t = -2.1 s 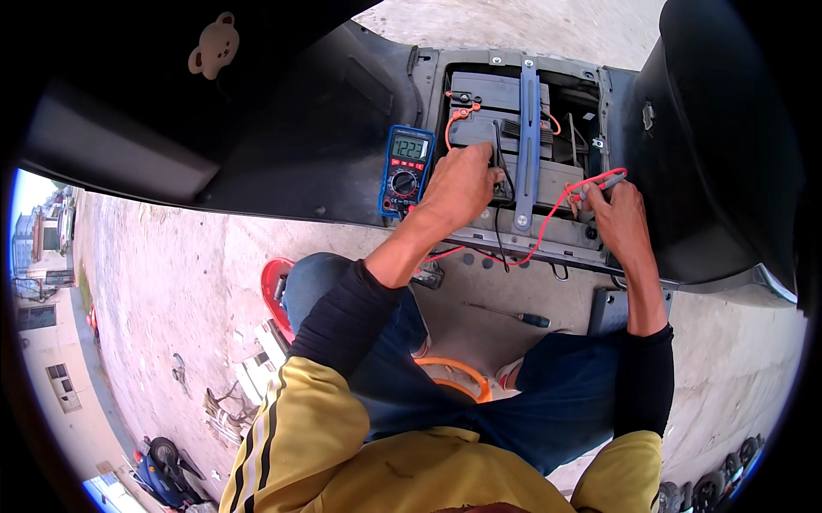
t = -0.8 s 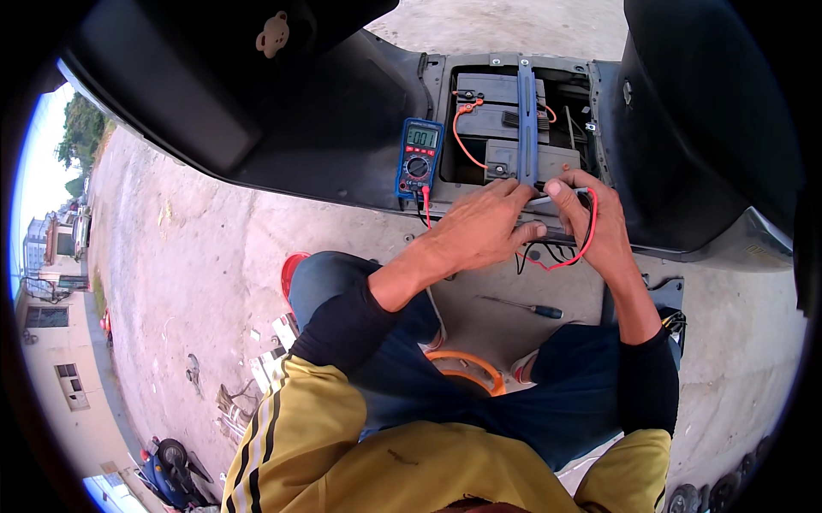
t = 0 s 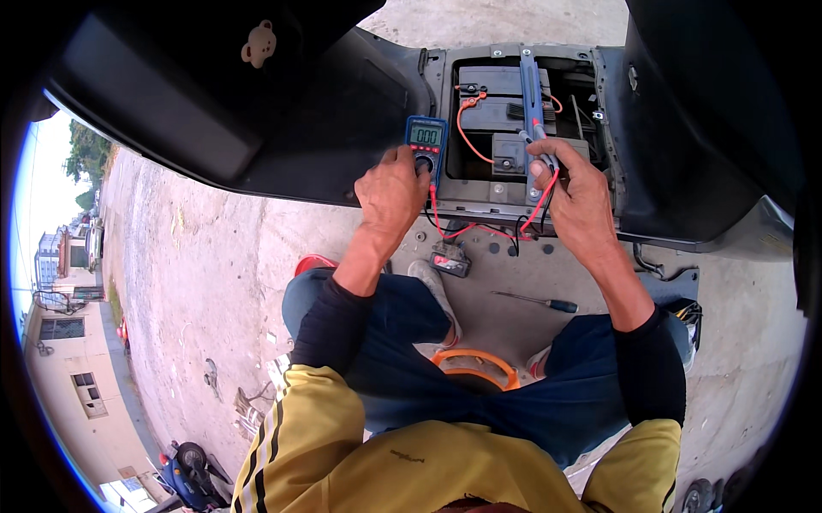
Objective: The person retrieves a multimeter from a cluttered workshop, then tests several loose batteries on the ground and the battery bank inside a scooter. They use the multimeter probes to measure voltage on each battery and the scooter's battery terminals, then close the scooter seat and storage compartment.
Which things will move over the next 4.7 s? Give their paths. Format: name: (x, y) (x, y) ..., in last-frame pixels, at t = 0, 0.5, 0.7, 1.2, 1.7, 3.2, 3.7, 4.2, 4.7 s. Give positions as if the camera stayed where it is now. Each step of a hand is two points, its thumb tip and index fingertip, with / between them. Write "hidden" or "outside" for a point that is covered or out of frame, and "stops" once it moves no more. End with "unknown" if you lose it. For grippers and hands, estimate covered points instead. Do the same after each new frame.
red multimeter probe: (537, 136) (531, 135) (527, 134) (476, 116) (533, 169) stops
black multimeter probe: (527, 142) (522, 145) (519, 145) (470, 113) (494, 139) (499, 145) stops
left hand: (423, 170)/(407, 166) (424, 166)/(410, 168) (419, 166)/(405, 172) (479, 169)/(477, 150) (464, 165)/(465, 136) outside outside outside outside
right hand: (534, 168)/(534, 152) (525, 167)/(523, 151) (525, 170)/(519, 150) (483, 186)/(466, 133) (558, 172)/(558, 143) unknown

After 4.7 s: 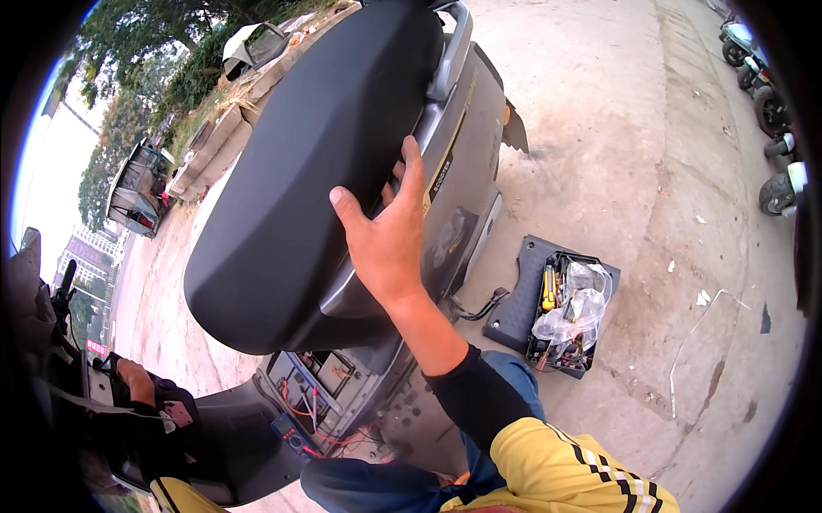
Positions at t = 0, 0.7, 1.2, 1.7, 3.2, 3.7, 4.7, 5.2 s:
black scooter seat: (315, 180) (195, 196) (116, 303) hidden (120, 334) stops
beige jacket: hidden (327, 212) (327, 212) (327, 212) (327, 212) (331, 215) (338, 256) (388, 261)
left hand: (139, 374)/(138, 376) (209, 331)/(100, 263) (175, 335)/(130, 309) unknown
right hand: (345, 189)/(413, 142) (185, 284)/(197, 162) (164, 370)/(155, 311) (282, 236)/(304, 216) (371, 158)/(401, 151) (368, 160)/(390, 156) (380, 172)/(397, 168) (384, 178)/(399, 172)

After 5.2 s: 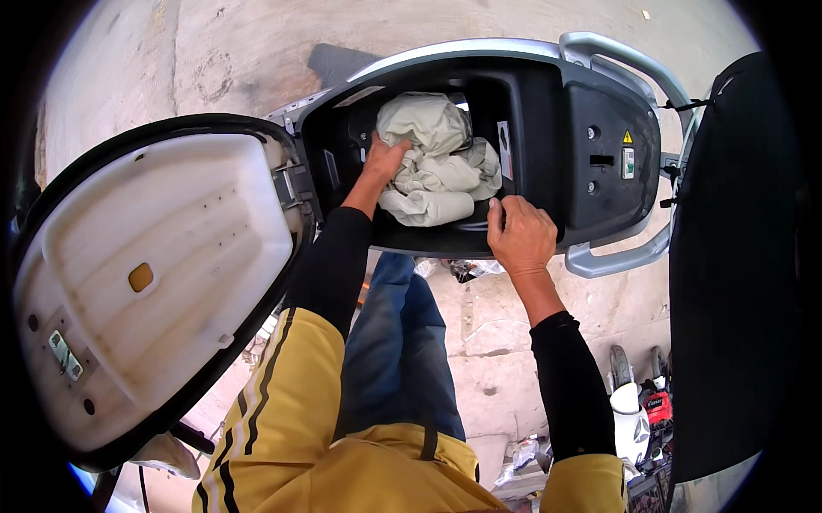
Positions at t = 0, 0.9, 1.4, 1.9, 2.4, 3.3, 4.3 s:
beige jacket: (434, 160) (474, 146) (477, 144) (478, 152) (471, 151) (478, 147) (461, 152)
left hand: (412, 142)/(379, 127) (456, 146)/(430, 140) (471, 149)/(435, 142) (468, 154)/(433, 141) (458, 151)/(409, 141) (457, 143)/(429, 141) (426, 156)/(403, 155)

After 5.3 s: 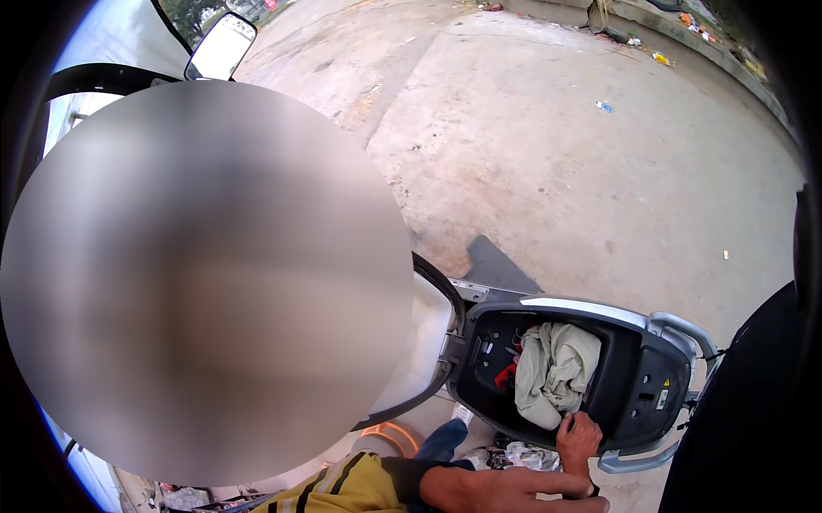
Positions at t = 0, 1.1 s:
left hand: outside (437, 463)/(438, 459)
right hand: (570, 416)/(574, 424) (587, 403)/(592, 410)

